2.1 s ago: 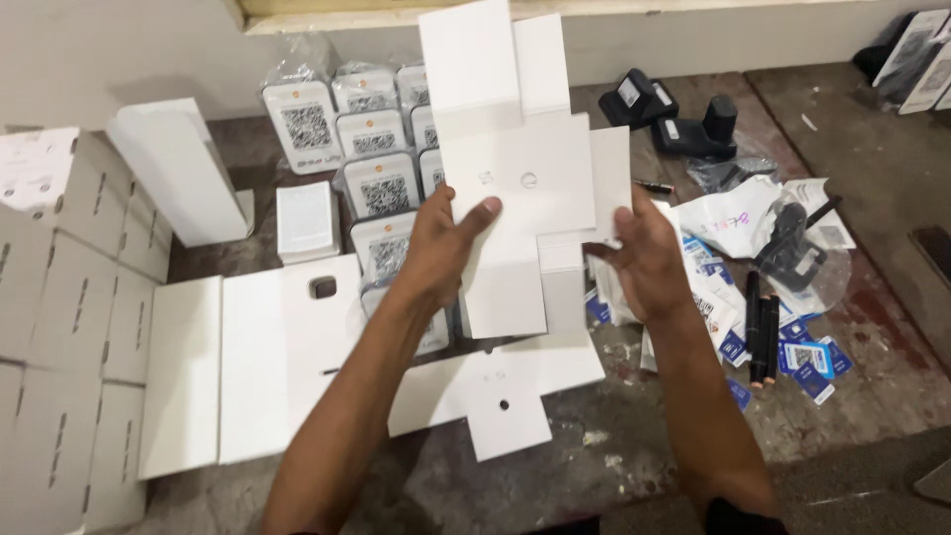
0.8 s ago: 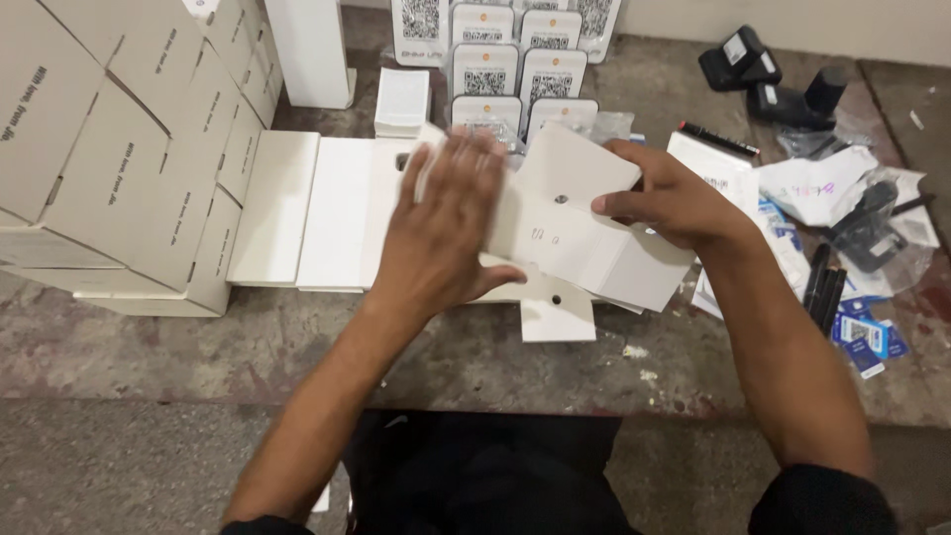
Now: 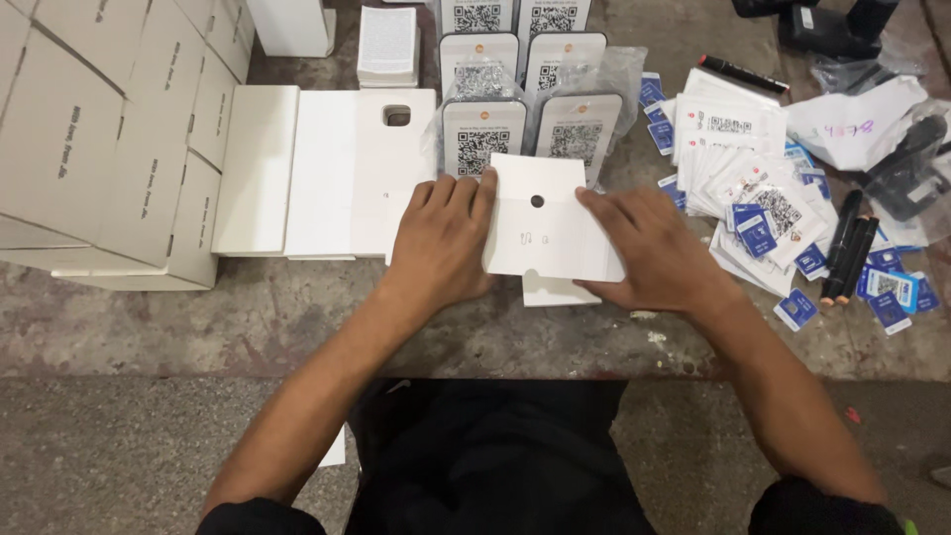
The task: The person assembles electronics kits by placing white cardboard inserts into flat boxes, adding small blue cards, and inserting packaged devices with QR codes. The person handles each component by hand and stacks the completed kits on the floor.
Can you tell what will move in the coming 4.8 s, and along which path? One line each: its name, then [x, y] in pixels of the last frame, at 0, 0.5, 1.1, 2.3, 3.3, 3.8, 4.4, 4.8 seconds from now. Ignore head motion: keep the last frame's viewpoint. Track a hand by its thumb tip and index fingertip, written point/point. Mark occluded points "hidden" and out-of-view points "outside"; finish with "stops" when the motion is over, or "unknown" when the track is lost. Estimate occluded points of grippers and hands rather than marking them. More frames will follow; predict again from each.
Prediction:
white cardboard inserts: [535, 230] [558, 256] [589, 259] [568, 241] [558, 248] [560, 247] [560, 244] [556, 225]
left hand: [477, 259]/[485, 170] [517, 318]/[496, 218] [519, 258]/[557, 213] [504, 282]/[517, 195] [494, 272]/[507, 207] [501, 274]/[510, 207] [504, 280]/[510, 198] [518, 263]/[507, 199]
right hand: [579, 277]/[583, 189] [606, 308]/[602, 221] [611, 263]/[646, 166] [643, 230]/[643, 224] [613, 280]/[625, 212] [620, 271]/[615, 202] [642, 234]/[644, 178] [726, 118]/[737, 107]

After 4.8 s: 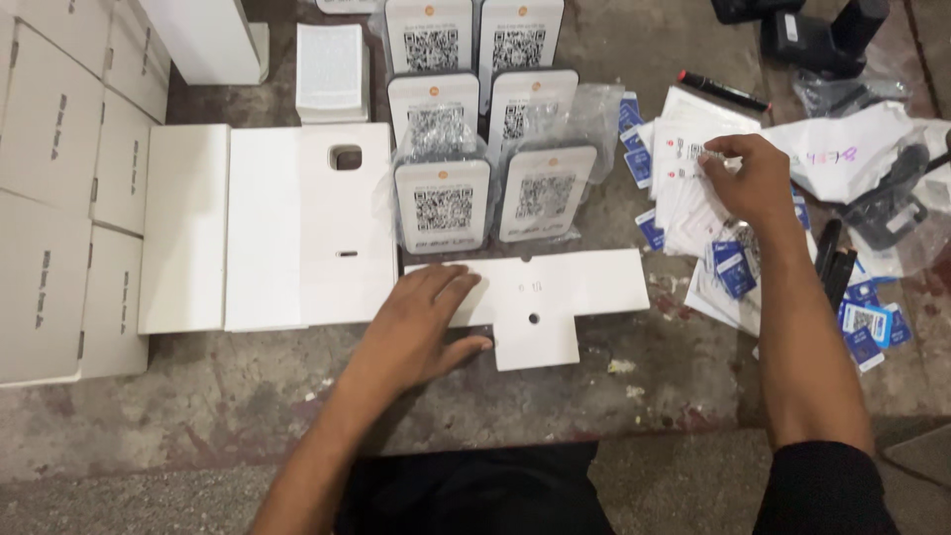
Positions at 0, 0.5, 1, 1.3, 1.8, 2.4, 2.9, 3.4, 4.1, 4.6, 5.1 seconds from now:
black device with white QR face: [817, 40] [817, 40] [825, 52] [819, 7] outside outside outside outside outside outside outside
black device with white QR face: [750, 7] [750, 7] [750, 7] [750, 7] [750, 7] [750, 7] [750, 7] [750, 7] [750, 7] [750, 7] [719, 9]
left hand: [486, 346]/[472, 275] [518, 313]/[512, 264] [529, 282]/[525, 248] [528, 275]/[520, 248] [659, 112]/[660, 38] outside outside outside outside outside outside
right hand: [704, 157]/[715, 145] [728, 106]/[729, 103] [771, 67]/[787, 34] [804, 41]/[804, 14] outside outside outside outside outside outside [724, 4]/outside

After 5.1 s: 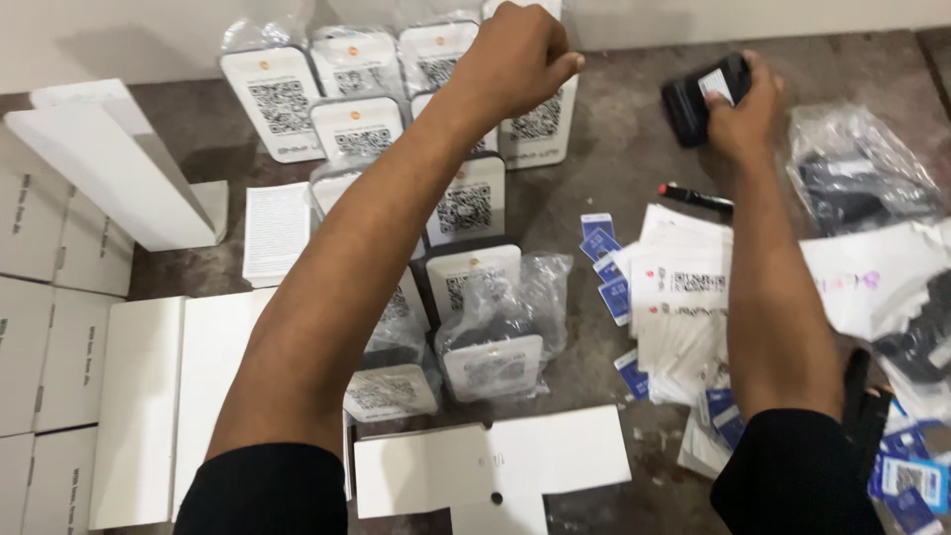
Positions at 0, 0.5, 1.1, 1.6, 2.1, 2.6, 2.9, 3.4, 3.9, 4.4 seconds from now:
black device with white QR face: [709, 101] [649, 130] [573, 170] [548, 183] [543, 184] [542, 185] [540, 182] [538, 179] [536, 176] [542, 184]
left hand: [576, 62]/[555, 65] [630, 82]/[614, 83] [582, 116]/[582, 96] [548, 135]/[555, 123] [541, 143]/[541, 130] [538, 137]/[536, 122] [495, 73]/[495, 54] [489, 68]/[497, 53] [498, 71]/[495, 54] [505, 85]/[505, 66]
right hand: [713, 98]/[747, 55] [669, 198]/[677, 133] [598, 183]/[593, 157] [572, 195]/[570, 172] [567, 194]/[563, 173] [565, 195]/[563, 170] [567, 198]/[564, 172] [566, 194]/[564, 170] [562, 195]/[562, 169] [568, 202]/[566, 177]

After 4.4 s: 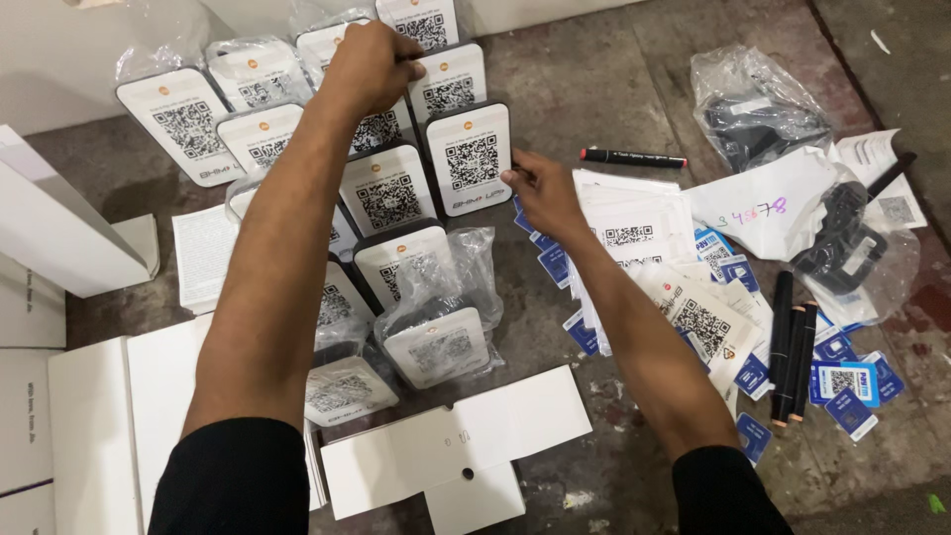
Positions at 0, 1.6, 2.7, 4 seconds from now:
pile of white QR stickers: [654, 265] [654, 265] [669, 291] [748, 240]
white wrapper with handwritten numbers: [758, 207] [758, 207] [816, 244] [871, 234]
black device in clear plastic bag: [842, 245] [842, 245] [866, 282] [906, 283]
left hand: [421, 70]/[419, 50] [489, 92]/[488, 49] [551, 467]/[543, 429] [503, 475]/[493, 442]
right hand: [504, 175]/[499, 151] [523, 186]/[531, 151] [652, 250]/[677, 192] [672, 332]/[666, 296]

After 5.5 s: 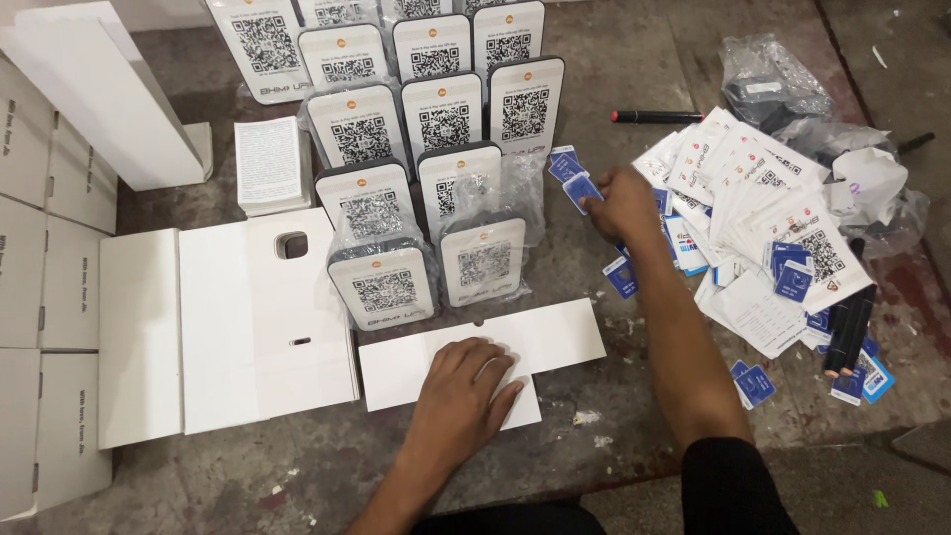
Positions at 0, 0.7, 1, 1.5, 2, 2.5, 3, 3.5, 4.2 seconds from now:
small stack of blue cards: [584, 192] [571, 175] [572, 165] [576, 249] [541, 300] [537, 299] [555, 288] [563, 290] [571, 274]
small blue card: [563, 162] [563, 162] [563, 162] [563, 162] [563, 162] [565, 178] [599, 216] [563, 265] hidden
left hand: [518, 387]/[511, 359] [558, 378]/[552, 348] [570, 376]/[565, 348] [565, 322]/[544, 277] [542, 289]/[565, 289] [539, 282]/[557, 283] [537, 260]/[572, 272] [550, 261]/[576, 264] [591, 278]/[598, 274]
right hand: [583, 202]/[601, 190] [569, 181]/[584, 175] [577, 177]/[589, 169] [568, 262]/[578, 239] [586, 200]/[589, 182] [571, 191]/[575, 147] [601, 229]/[612, 191] [564, 282]/[573, 245] [571, 304]/[572, 252]

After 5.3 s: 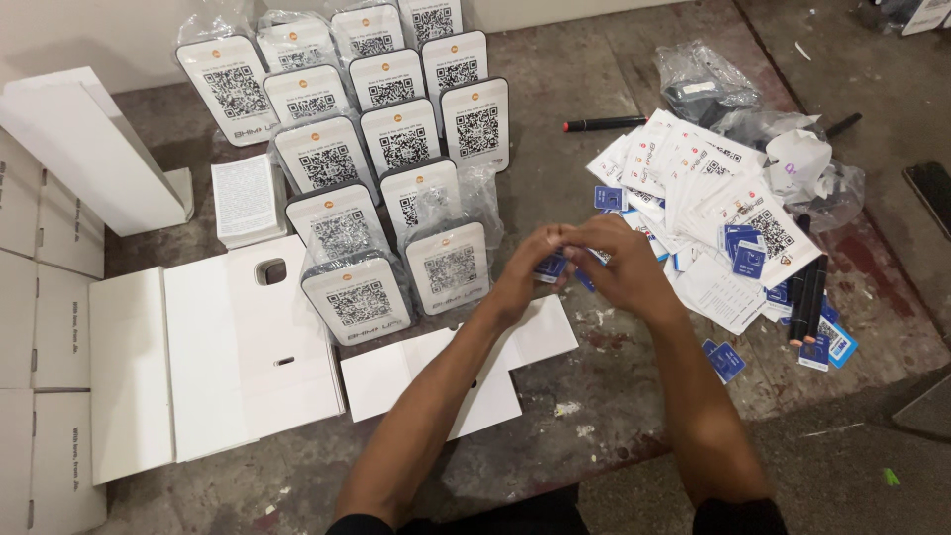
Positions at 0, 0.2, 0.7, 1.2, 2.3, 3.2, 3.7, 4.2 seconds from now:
small stack of blue cards: [550, 266] [551, 263] [546, 264] [588, 288] [527, 261] stops
left hand: [550, 238]/[570, 234] [537, 225]/[563, 232] [526, 229]/[557, 238] [544, 330]/[528, 299] [549, 362]/[520, 292] [555, 344]/[522, 280] [545, 346]/[519, 297] [570, 330]/[550, 286]
right hand: [570, 254]/[562, 236] [565, 254]/[560, 238] [547, 291]/[553, 240] [594, 319]/[591, 274] [541, 283]/[523, 244] [537, 282]/[521, 239] [601, 275]/[591, 244] [599, 276]/[580, 248]

